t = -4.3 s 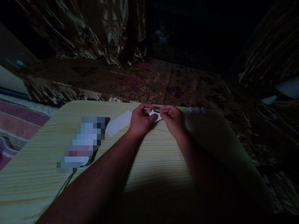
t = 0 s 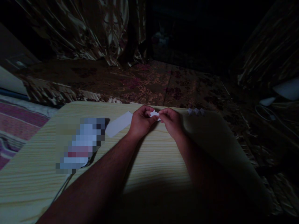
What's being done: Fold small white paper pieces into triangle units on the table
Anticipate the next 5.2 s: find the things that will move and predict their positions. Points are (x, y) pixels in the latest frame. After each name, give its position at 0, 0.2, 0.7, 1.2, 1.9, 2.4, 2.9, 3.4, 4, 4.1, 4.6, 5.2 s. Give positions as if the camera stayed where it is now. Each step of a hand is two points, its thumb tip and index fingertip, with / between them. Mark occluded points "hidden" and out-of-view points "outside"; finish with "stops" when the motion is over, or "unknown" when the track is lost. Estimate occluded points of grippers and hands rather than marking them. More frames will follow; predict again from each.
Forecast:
left hand: (160, 117)/(154, 112) (159, 116)/(154, 112) (156, 113)/(154, 113) (158, 114)/(155, 114) (159, 115)/(158, 115) (160, 116)/(158, 116) (160, 117)/(158, 118) (161, 117)/(157, 119) (162, 119)/(159, 121) (163, 120)/(159, 121) (162, 120)/(160, 121) (158, 117)/(154, 110)

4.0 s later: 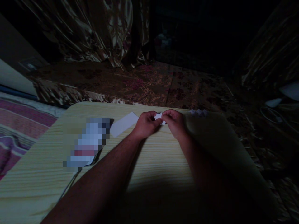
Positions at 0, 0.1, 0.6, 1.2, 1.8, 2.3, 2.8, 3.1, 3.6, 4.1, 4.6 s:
left hand: (165, 119)/(161, 121) (166, 120)/(162, 122) (165, 120)/(162, 122) (161, 117)/(157, 111) (161, 116)/(159, 113) (160, 115)/(160, 115) (158, 116)/(159, 114) (157, 116)/(157, 114) (161, 117)/(158, 113) (160, 115)/(158, 113) (160, 116)/(155, 109)
right hand: (162, 116)/(163, 116) (162, 117)/(163, 117) (162, 115)/(163, 115) (163, 115)/(167, 114) (163, 115)/(166, 112) (162, 114)/(163, 115) (162, 115)/(161, 114) (162, 115)/(161, 116) (162, 115)/(161, 115) (161, 116)/(161, 116) (161, 116)/(163, 109)

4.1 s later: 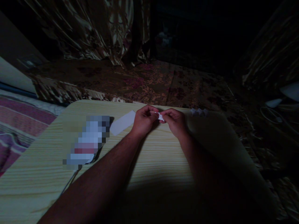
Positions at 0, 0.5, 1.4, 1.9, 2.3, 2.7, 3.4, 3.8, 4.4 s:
right hand: (162, 115)/(161, 115) (162, 115)/(163, 108) (160, 114)/(161, 113) (161, 113)/(161, 114) stops

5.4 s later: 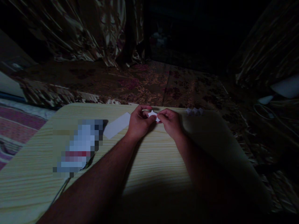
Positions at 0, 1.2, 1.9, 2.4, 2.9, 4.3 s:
left hand: (157, 117)/(151, 109) (160, 120)/(153, 115) (161, 122)/(154, 116) (161, 122)/(155, 116) (161, 121)/(156, 116) (159, 119)/(153, 112)

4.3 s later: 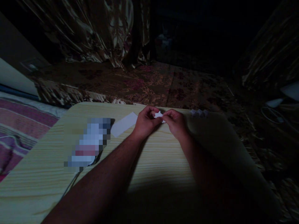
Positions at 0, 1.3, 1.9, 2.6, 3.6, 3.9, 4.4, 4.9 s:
left hand: (164, 119)/(158, 112) (159, 114)/(153, 108) (160, 115)/(156, 108) (158, 114)/(158, 110) (160, 115)/(154, 112) (162, 117)/(158, 110) (159, 116)/(154, 108) (161, 118)/(159, 110)

